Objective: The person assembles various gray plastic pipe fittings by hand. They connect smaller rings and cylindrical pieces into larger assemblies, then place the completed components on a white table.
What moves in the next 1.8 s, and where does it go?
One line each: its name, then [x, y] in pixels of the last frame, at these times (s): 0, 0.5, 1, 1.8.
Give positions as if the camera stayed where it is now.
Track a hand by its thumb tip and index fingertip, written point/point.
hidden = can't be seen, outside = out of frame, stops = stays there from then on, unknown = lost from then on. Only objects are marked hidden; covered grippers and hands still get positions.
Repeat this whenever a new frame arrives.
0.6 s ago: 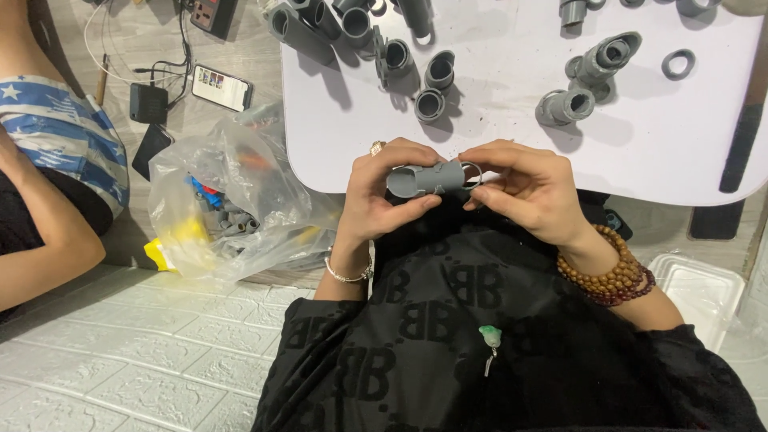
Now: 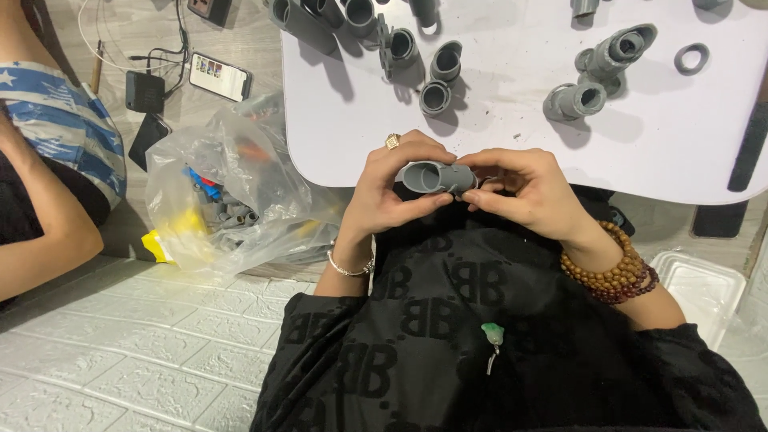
gray plastic pipe fitting: [437, 178] [394, 137] [406, 127] [417, 131]
thin gray plastic ring: [474, 181] [472, 162] [470, 141] [477, 136]
left hand: [453, 198]/[451, 162] [410, 149]/[401, 116] [416, 142]/[408, 106] [430, 149]/[421, 115]
right hand: [472, 197]/[461, 165] [470, 178]/[466, 146] [472, 153]/[477, 128] [479, 146]/[481, 116]

